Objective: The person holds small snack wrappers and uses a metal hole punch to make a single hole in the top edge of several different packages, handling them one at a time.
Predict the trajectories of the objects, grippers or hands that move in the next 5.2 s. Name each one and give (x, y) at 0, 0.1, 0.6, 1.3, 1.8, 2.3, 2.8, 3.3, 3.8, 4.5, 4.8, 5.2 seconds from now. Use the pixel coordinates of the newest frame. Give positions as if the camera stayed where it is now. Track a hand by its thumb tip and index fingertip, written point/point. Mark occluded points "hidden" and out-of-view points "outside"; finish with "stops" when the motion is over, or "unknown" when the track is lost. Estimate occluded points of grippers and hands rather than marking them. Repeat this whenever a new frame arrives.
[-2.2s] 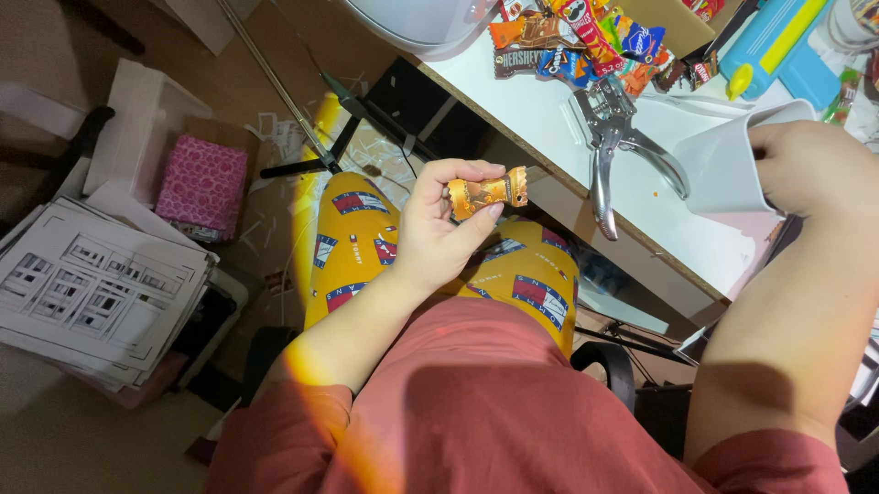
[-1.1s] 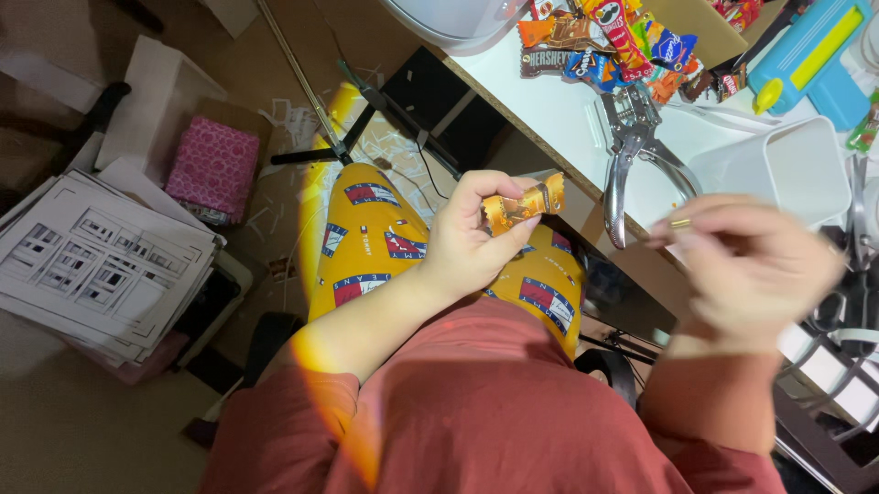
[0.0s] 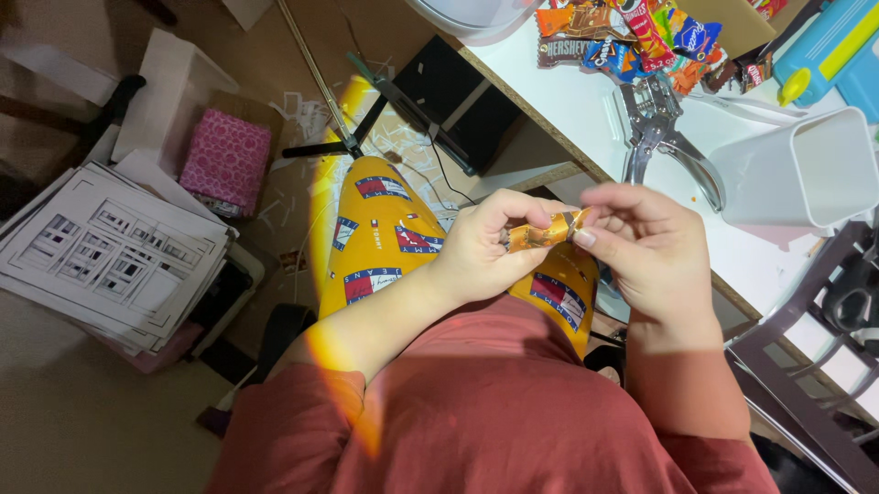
orange-gold mini candy packet: (545, 232) (547, 237) (550, 221) (539, 211) (550, 216) (508, 169) (503, 156) (515, 158) (523, 165) (523, 161) (518, 140) (503, 138)
metal hole punch pliers: (654, 129) (654, 129) (654, 129) (654, 129) (654, 129) (652, 127) (634, 201) (558, 244) (555, 246) (558, 240) (555, 227) (527, 214)
left hand: (559, 241)/(554, 219) (560, 245)/(555, 225) (561, 240)/(555, 208) (546, 210)/(548, 177) (551, 229)/(563, 197) (502, 172)/(528, 161) (498, 164)/(523, 148) (509, 168)/(534, 150) (519, 177)/(542, 158) (518, 173)/(539, 151) (533, 198)/(554, 177) (567, 261)/(565, 199)
right hand: (579, 233)/(593, 202) (577, 237)/(588, 214) (569, 234)/(574, 229) (572, 227)/(573, 220) (577, 239)/(584, 228) (594, 200)/(671, 123) (614, 278)/(639, 182) (640, 332)/(544, 232) (635, 330)/(544, 236) (637, 329)/(551, 239) (606, 331)/(565, 222) (521, 289)/(529, 228)

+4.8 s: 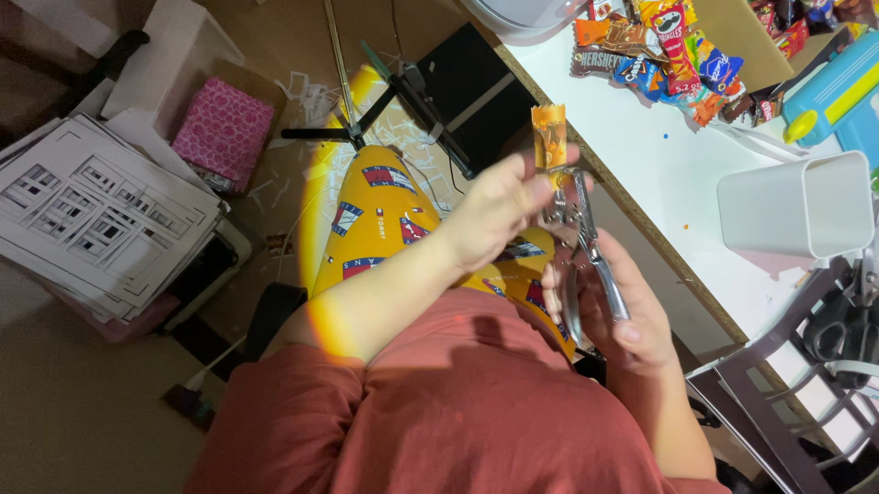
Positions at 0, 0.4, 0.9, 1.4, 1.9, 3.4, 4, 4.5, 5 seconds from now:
orange-gold mini candy packet: (551, 141) (528, 140) (593, 183) (611, 186) (590, 179) (500, 145) (525, 169) (571, 217) (567, 212)
metal hole punch pliers: (577, 231) (543, 217) (568, 247) (572, 242) (566, 240) (605, 223) (641, 159) (657, 137) (657, 137)
left hand: (560, 199)/(579, 183) (579, 267)/(581, 207) (593, 300)/(591, 257) (586, 288)/(566, 247) (589, 285)/(563, 261) (496, 156)/(507, 148) (516, 180)/(539, 169) (567, 233)/(570, 202) (544, 196)/(549, 182)
right hand: (617, 336)/(585, 228) (529, 291)/(541, 231) (530, 300)/(519, 262) (524, 291)/(529, 251) (523, 280)/(524, 256) (592, 300)/(609, 209) (630, 230)/(672, 159) (598, 232)/(617, 190) (582, 225)/(592, 208)

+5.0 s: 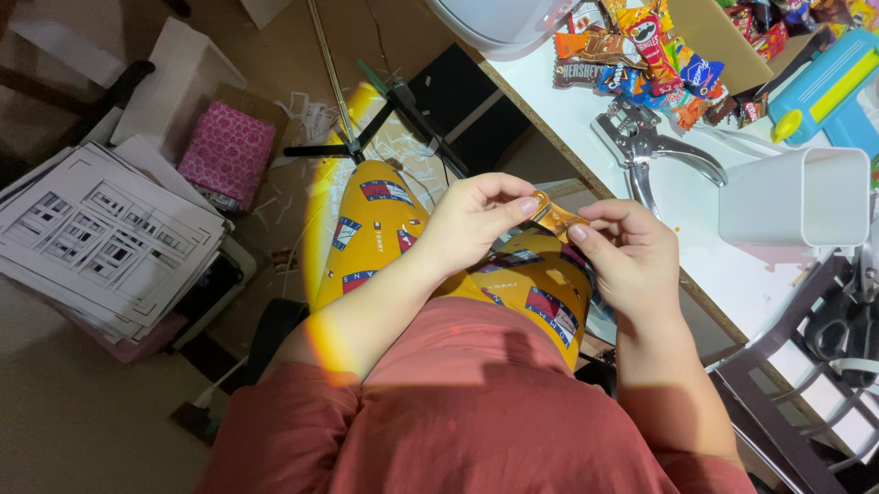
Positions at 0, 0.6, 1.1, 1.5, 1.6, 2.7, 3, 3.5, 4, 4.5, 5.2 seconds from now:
orange-gold mini candy packet: (558, 218) (594, 179) (693, 36) stops
dark mini Doritos packet: hidden hidden hidden hidden hidden outside (571, 170) (561, 197) (560, 205) (555, 205) (506, 161)
left hand: (534, 203)/(539, 190) (525, 192)/(516, 206) (518, 197)/(509, 213) (529, 214)/(523, 221) (531, 216)/(524, 223) (540, 224)/(536, 228) (549, 200)/(550, 151) (548, 213)/(553, 177) (536, 210)/(536, 207) (533, 203)/(534, 202) (495, 166)/(514, 130)
right hand: (574, 231)/(583, 213) (623, 184)/(633, 173) (718, 65)/(725, 46) (739, 18)/outside (741, 9)/outside (787, 39)/(777, 34) (596, 185)/(617, 173) (570, 220)/(584, 195) (581, 210)/(597, 184) (570, 214)/(573, 217) (604, 198)/(621, 166)

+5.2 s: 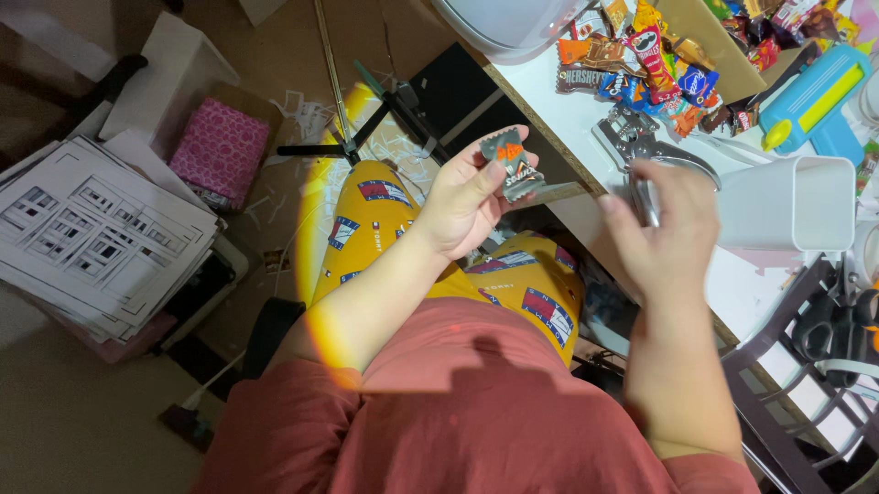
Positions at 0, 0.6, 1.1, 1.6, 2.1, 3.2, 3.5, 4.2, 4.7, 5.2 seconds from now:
metal hole punch pliers: (637, 148) (638, 155) (618, 237) (592, 250) (577, 245) (608, 245) (607, 241) (600, 233) (609, 232) (613, 241)
dark mini Doritos packet: (512, 163) (508, 161) (519, 150) (523, 176) (526, 195) (547, 208) stops
left hand: (502, 168)/(519, 133) (494, 155)/(518, 133) (517, 160)/(520, 118) (551, 204)/(516, 145) (549, 214)/(515, 162) (567, 229)/(542, 176) (561, 231)/(536, 182) (562, 226)/(540, 181) (565, 229)/(549, 189) (563, 231)/(552, 193)
right hand: (607, 202)/(623, 170) (611, 234)/(654, 148) (648, 330)/(600, 228) (618, 325)/(533, 275) (662, 343)/(536, 266) (710, 353)/(578, 261) (705, 335)/(596, 272) (702, 324)/(590, 255) (712, 321)/(608, 265) (662, 349)/(588, 260)

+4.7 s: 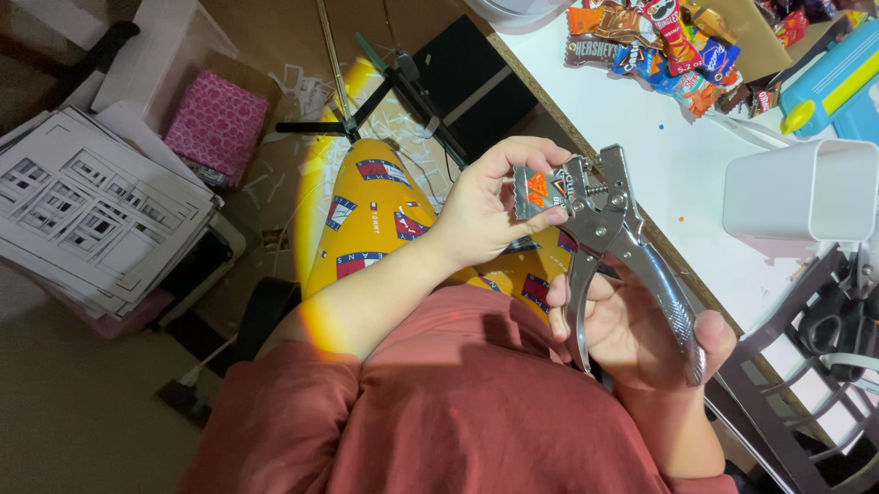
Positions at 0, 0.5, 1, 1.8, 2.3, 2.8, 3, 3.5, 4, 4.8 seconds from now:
metal hole punch pliers: (604, 222) (612, 232) (611, 225) (609, 221) (626, 225) (659, 206) (635, 173) (646, 138) (654, 135) (654, 135)
dark mini Doritos packet: (543, 191) (544, 195) (536, 190) (548, 188) (558, 192) (513, 155) (520, 164) (535, 173) (546, 183) (541, 178)
white plastic container: (802, 191) (802, 191) (802, 191) (802, 191) (802, 191) (802, 191) (802, 191) (802, 191) (787, 188) (779, 185)
left hand: (562, 217)/(547, 174) (560, 219)/(550, 179) (560, 212)/(544, 169) (558, 203)/(552, 170) (564, 203)/(565, 169) (527, 180)/(518, 130) (532, 191)/(523, 144) (544, 201)/(541, 153) (555, 211)/(559, 166) (551, 203)/(555, 165)
right hand: (711, 318)/(605, 256) (657, 345)/(585, 250) (685, 336)/(573, 251) (629, 335)/(571, 231) (659, 338)/(580, 229) (647, 307)/(636, 203) (614, 252)/(654, 173) (622, 219)/(659, 144) (825, 184)/(820, 162) (752, 213)/(782, 201)

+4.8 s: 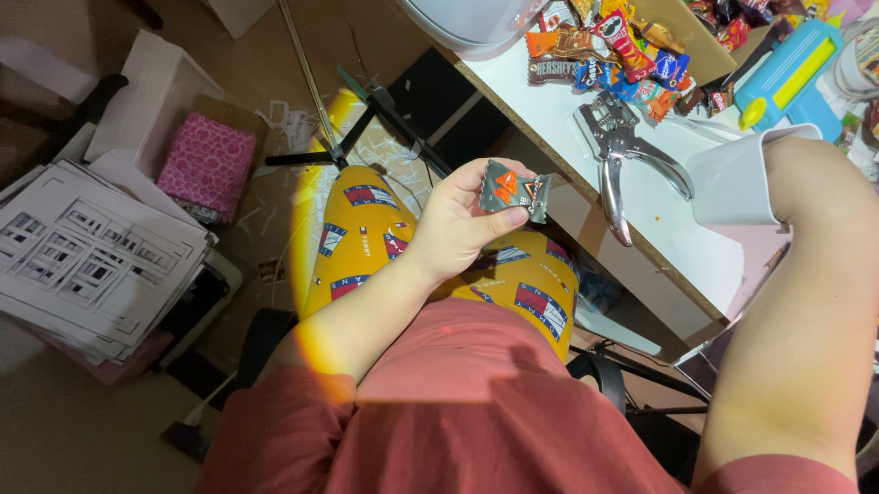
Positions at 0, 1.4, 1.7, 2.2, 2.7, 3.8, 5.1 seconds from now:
dark mini Doritos packet: (515, 191) (532, 215) (531, 217) (534, 215) (536, 217) (537, 206) (543, 230)
left hand: (526, 214)/(526, 177) (544, 235)/(540, 191) (544, 237)/(539, 192) (545, 235)/(541, 190) (549, 236)/(543, 193) (549, 227)/(540, 198) (548, 250)/(557, 197)
right hand: (723, 207)/(749, 193) (564, 222)/(556, 224) (559, 220)/(560, 213) (566, 220)/(558, 214) (571, 230)/(584, 209) (556, 233)/(573, 241) (565, 251)/(584, 203)

